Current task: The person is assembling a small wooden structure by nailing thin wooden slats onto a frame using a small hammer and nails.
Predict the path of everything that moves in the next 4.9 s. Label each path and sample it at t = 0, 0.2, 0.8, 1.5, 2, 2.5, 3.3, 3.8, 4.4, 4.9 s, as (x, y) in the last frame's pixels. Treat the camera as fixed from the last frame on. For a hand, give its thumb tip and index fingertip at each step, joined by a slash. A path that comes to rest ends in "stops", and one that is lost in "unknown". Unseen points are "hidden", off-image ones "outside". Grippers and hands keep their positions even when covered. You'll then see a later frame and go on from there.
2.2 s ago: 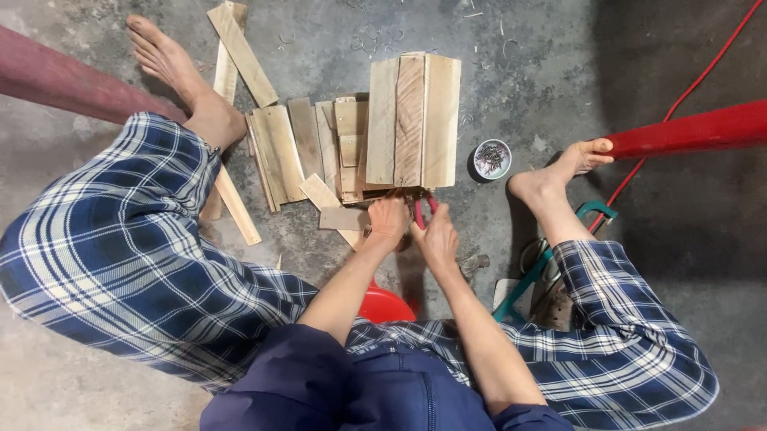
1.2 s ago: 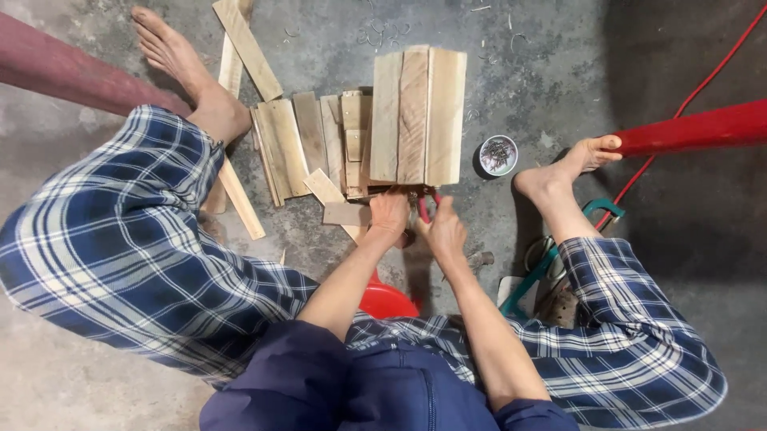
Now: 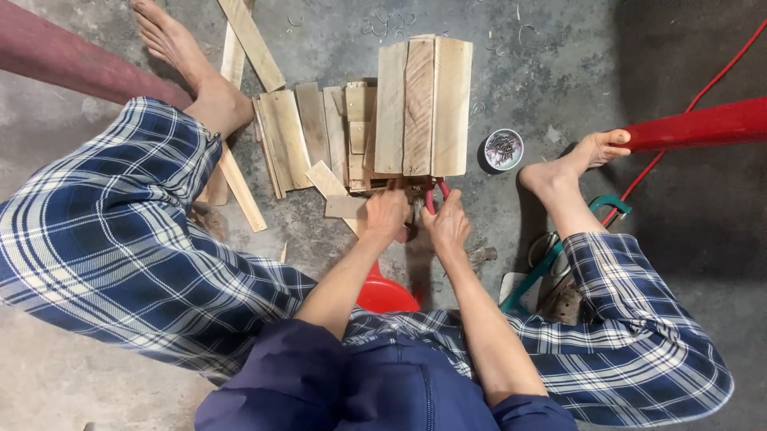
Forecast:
small wooden slat structure: (422, 110) (423, 110) (422, 109) (426, 110) (428, 110) (426, 110) (426, 103) (432, 92) (427, 82) (426, 95)
red-handled pliers: (435, 194) (437, 195) (442, 193) (431, 192) (423, 196) (428, 194) (431, 216) stops
left hand: (400, 200)/(397, 200) (393, 186)/(368, 169) (379, 175)/(371, 124) (385, 177)/(376, 120) (384, 174)/(376, 121) (383, 171)/(374, 119) (383, 170)/(374, 115) (391, 159)/(377, 108) (393, 146)/(369, 108) (413, 167)/(400, 161)
right hand: (425, 207)/(447, 199) (426, 207)/(447, 199) (429, 206)/(451, 198) (424, 205)/(446, 193) (417, 210)/(443, 193) (423, 206)/(445, 196) (435, 224)/(456, 213) (435, 168)/(435, 171) (438, 159)/(435, 167) (432, 177)/(433, 179)

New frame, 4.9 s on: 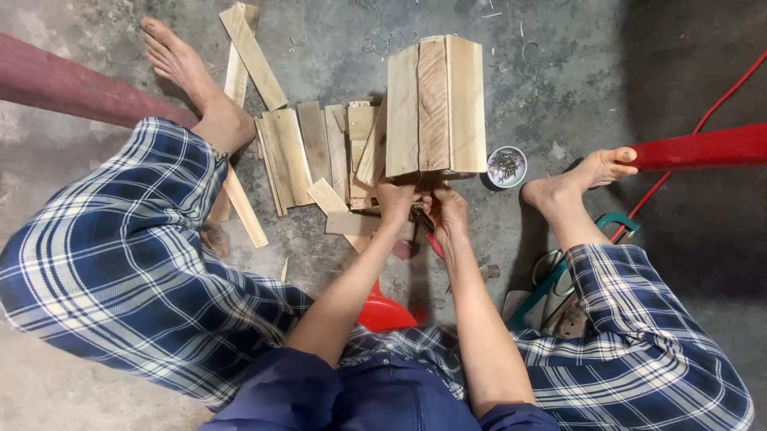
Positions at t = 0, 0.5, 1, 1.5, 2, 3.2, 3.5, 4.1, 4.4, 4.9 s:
small wooden slat structure: (433, 109) (429, 116) (432, 125) (433, 124) (434, 122) (431, 125) (429, 123) (434, 121) stops
red-handled pliers: (433, 239) (433, 239) (433, 239) (433, 239) (433, 239) (434, 230) (446, 233) (442, 208) stops
left hand: (420, 179)/(406, 174) (403, 171)/(391, 165) (409, 171)/(395, 168) (409, 168)/(397, 169) (408, 175)/(394, 169) (414, 206)/(418, 196) (413, 204)/(417, 192) (419, 198)/(421, 199) (418, 199)/(420, 200) (409, 206)/(409, 189)
right hand: (438, 190)/(439, 192) (435, 187)/(434, 188) (428, 181)/(427, 181) (426, 183)/(425, 182) (425, 180)/(423, 178) (436, 253)/(451, 228) (449, 255)/(463, 238) (440, 223)/(457, 199) (440, 216)/(456, 197) (439, 219)/(456, 203)

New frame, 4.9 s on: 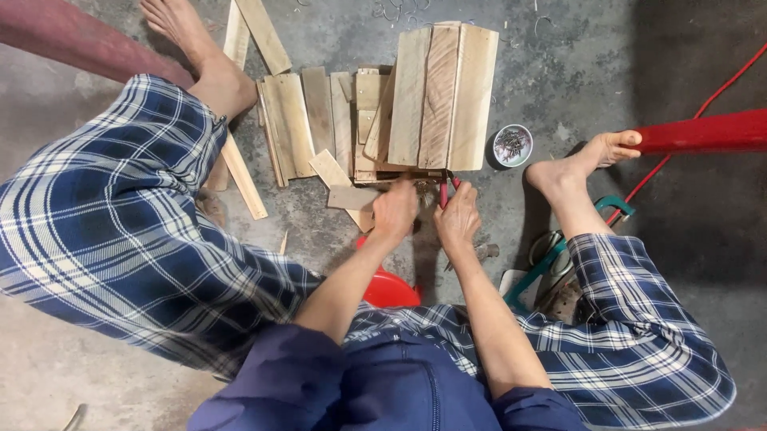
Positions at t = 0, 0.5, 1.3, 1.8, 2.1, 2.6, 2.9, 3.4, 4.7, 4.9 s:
small wooden slat structure: (441, 102) (444, 100) (448, 98) (448, 96) (448, 93) (454, 76) (455, 72) (450, 75) (434, 98) (433, 101)
red-handled pliers: (448, 189) (446, 188) (447, 186) (455, 205) (454, 208) (463, 209) stops
left hand: (409, 192)/(409, 174) (394, 167)/(386, 126) (399, 167)/(385, 118) (401, 167)/(388, 119) (405, 164)/(392, 120) (417, 143)/(398, 109) (419, 133)/(400, 107) (403, 145)/(389, 124) (412, 183)/(416, 187) (421, 181)/(414, 181)
right hand: (439, 205)/(458, 190) (444, 202)/(459, 187) (444, 192)/(465, 174) (450, 215)/(467, 204) (437, 221)/(466, 210) (459, 151)/(460, 158) (455, 145)/(455, 155) (445, 153)/(451, 150) (445, 164)/(454, 157) (446, 161)/(458, 155)

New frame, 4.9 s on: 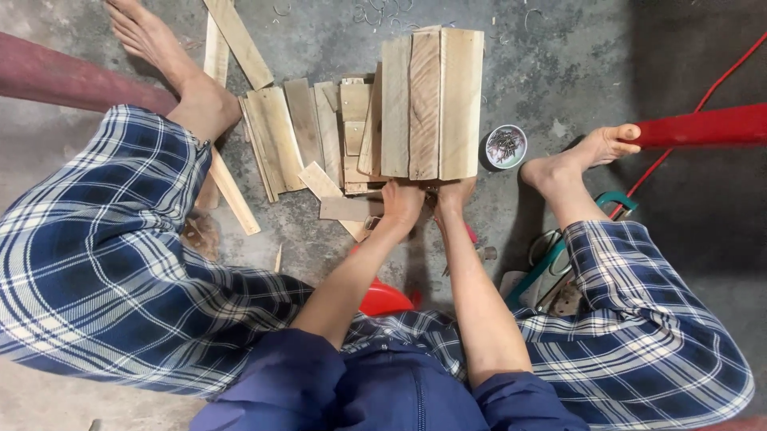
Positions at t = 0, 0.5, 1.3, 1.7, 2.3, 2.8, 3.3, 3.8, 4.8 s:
red-handled pliers: (470, 232) (470, 232) (470, 232) (470, 232) (470, 232) (470, 232) (470, 232) (443, 219) (447, 198)
right hand: (443, 167)/(455, 160) (441, 170)/(457, 160) (432, 164)/(432, 159) (431, 166)/(430, 165) (431, 176)/(429, 175) (434, 180)/(433, 179) (438, 178)/(434, 177) (438, 245)/(458, 218) (434, 213)/(458, 192)

